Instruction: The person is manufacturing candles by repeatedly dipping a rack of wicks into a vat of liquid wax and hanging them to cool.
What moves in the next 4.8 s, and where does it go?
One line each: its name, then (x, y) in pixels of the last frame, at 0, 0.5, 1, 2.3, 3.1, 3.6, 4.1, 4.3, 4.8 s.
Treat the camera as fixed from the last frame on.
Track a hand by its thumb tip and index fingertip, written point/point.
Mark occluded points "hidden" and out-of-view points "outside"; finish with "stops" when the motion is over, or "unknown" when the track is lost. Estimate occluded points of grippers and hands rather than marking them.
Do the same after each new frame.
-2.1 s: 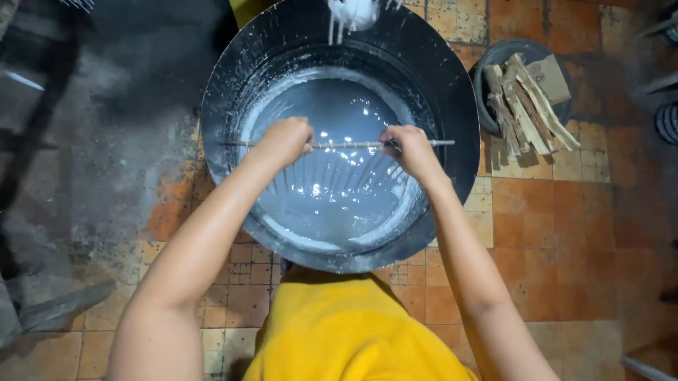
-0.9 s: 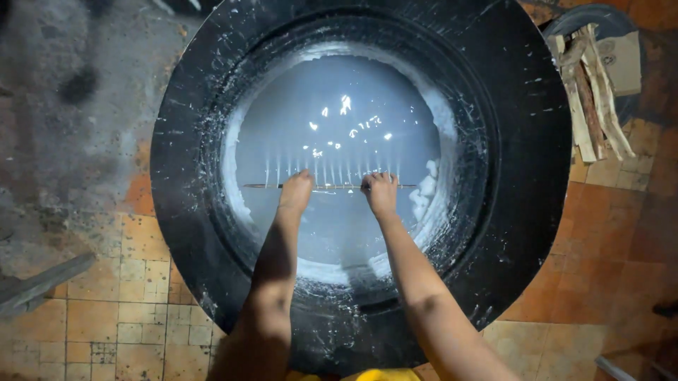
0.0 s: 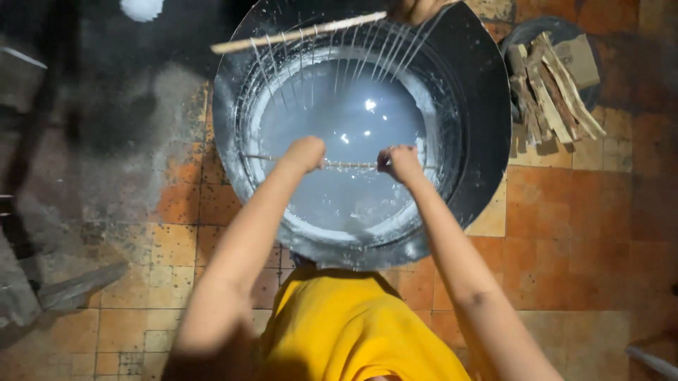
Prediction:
wooden rod with hanging white candles: (341, 164) (380, 156) (434, 134) (434, 165) (361, 158) (342, 122) (338, 124) (341, 121) (360, 109)
left hand: (321, 166)/(317, 160) (342, 170)/(336, 155) (405, 143)/(378, 118) (394, 181)/(383, 171) (336, 155)/(338, 158) (321, 119)/(323, 122) (320, 118)/(321, 121) (320, 115)/(323, 118) (334, 104)/(336, 106)
right hand: (379, 169)/(381, 166) (466, 173)/(465, 173) (568, 177)/(572, 169) (533, 178)/(539, 165) (399, 159)/(402, 151) (371, 122)/(372, 115) (367, 123)/(368, 117) (371, 122)/(372, 116) (406, 110)/(413, 99)

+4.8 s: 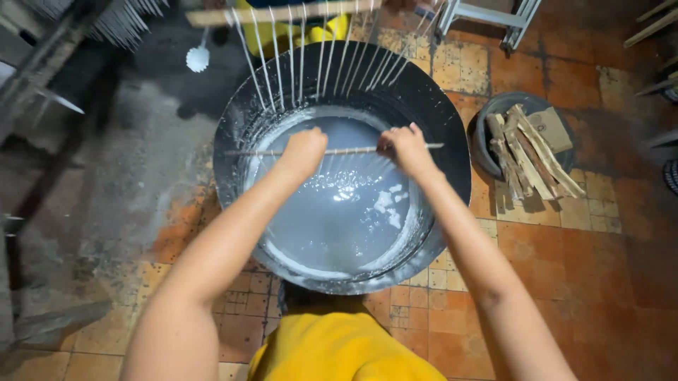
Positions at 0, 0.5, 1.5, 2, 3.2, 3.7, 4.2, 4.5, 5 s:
wooden rod with hanging white candles: (337, 151) (376, 118) (364, 166) (358, 188) (349, 195) (339, 192) (343, 151) (334, 134) (325, 174)
left hand: (314, 146)/(316, 148) (333, 128)/(324, 119) (333, 287)/(328, 281) (314, 264)/(310, 268) (315, 264)/(311, 265) (343, 270)/(339, 272) (316, 155)/(315, 150) (313, 139)/(309, 136) (307, 178)/(307, 175)
right hand: (377, 155)/(383, 145) (458, 129)/(459, 122) (472, 196)/(476, 184) (434, 204)/(435, 195) (412, 210)/(414, 198) (403, 204)/(408, 195) (383, 154)/(386, 147) (362, 135)/(367, 129) (349, 174)/(352, 170)

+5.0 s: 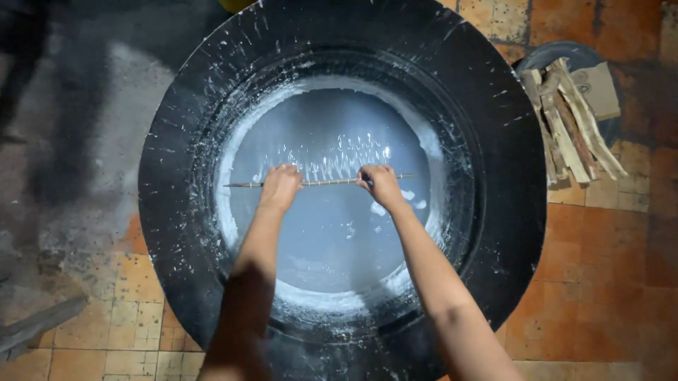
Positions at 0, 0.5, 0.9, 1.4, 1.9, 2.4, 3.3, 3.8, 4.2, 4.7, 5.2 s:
wooden rod with hanging white candles: (322, 183) (325, 177) (343, 196) outside hidden hidden outside hidden outside outside (342, 195)
left hand: (299, 187)/(298, 183) (298, 181)/(296, 179) (290, 191)/(281, 191) outside unknown
right hand: (356, 185)/(360, 178) (361, 179)/(366, 174) (408, 217)/(417, 203) outside unknown

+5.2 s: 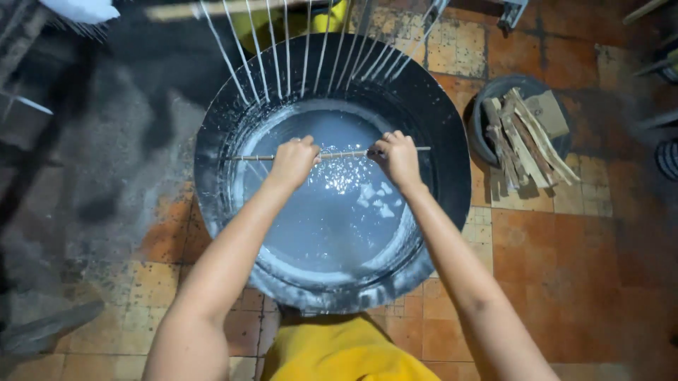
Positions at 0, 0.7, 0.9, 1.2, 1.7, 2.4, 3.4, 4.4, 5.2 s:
wooden rod with hanging white candles: (331, 156) (323, 174) (322, 174) (323, 161) (336, 150) (350, 197) (343, 238) (298, 229) (304, 207)
left hand: (316, 162)/(313, 160) (314, 177)/(313, 178) (313, 176)/(313, 179) (312, 162)/(312, 167) (324, 156)/(315, 154) (344, 200)/(327, 183) outside (267, 289)/(246, 251) (306, 303)/(285, 289)
right hand: (370, 160)/(372, 153) (354, 174)/(354, 170) (353, 174)/(353, 171) (357, 161)/(358, 158) (399, 157)/(404, 152) (433, 222)/(435, 199) (448, 269)/(455, 247) (412, 260)/(415, 244) (410, 238)/(415, 224)

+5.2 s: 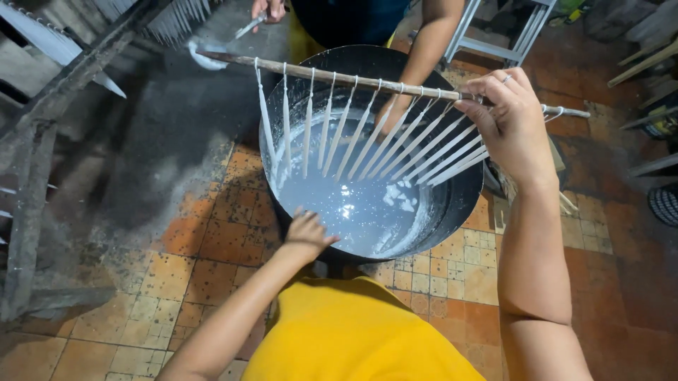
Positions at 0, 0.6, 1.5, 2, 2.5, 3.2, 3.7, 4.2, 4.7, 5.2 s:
wooden rod with hanging white candles: (387, 86) (393, 85) (397, 78) (399, 82) (401, 113) (358, 133) (341, 175) (350, 143) (390, 108) (419, 86)
left hand: (343, 240)/(322, 234) (324, 181)/(316, 195) (327, 179)/(326, 180) (337, 225)/(320, 218) (382, 152)/(388, 144) (339, 139)/(337, 138) (328, 179)/(325, 177) (333, 146)/(330, 146) (364, 113)/(357, 109) (385, 88)/(387, 75)
right hand: (459, 103)/(463, 93) (461, 103)/(463, 92) (464, 94)/(468, 81) (460, 96)/(462, 89) (444, 116)/(442, 116) (378, 134)/(381, 132) (358, 174)/(361, 172) (370, 145)/(374, 143) (424, 115)/(426, 111) (469, 106)/(473, 100)

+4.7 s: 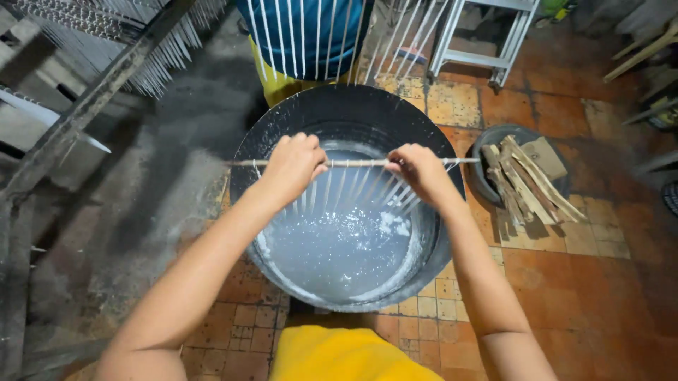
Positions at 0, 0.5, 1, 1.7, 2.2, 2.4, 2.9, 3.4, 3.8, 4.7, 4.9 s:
wooden rod with hanging white candles: (352, 163) (362, 157) (362, 157) (332, 170) (332, 194) (332, 197) (338, 166) (355, 110) (367, 103) (346, 139) (342, 145)
left hand: (325, 170)/(318, 166) (323, 164)/(326, 149) (329, 169)/(333, 144) (316, 177)/(311, 174) (320, 199)/(316, 198) (320, 202)/(316, 201) (321, 175)/(313, 171) (336, 125)/(324, 117) (330, 113)/(317, 108) (329, 148)/(312, 144) (328, 158)/(312, 151)
right hand: (387, 167)/(389, 163) (419, 172)/(423, 164) (422, 172)/(427, 165) (367, 174)/(366, 166) (356, 195)/(356, 190) (355, 197)/(355, 194) (366, 165)/(368, 161) (434, 112)/(435, 109) (518, 198)/(520, 204) (456, 154)/(462, 135) (420, 158)/(418, 133)

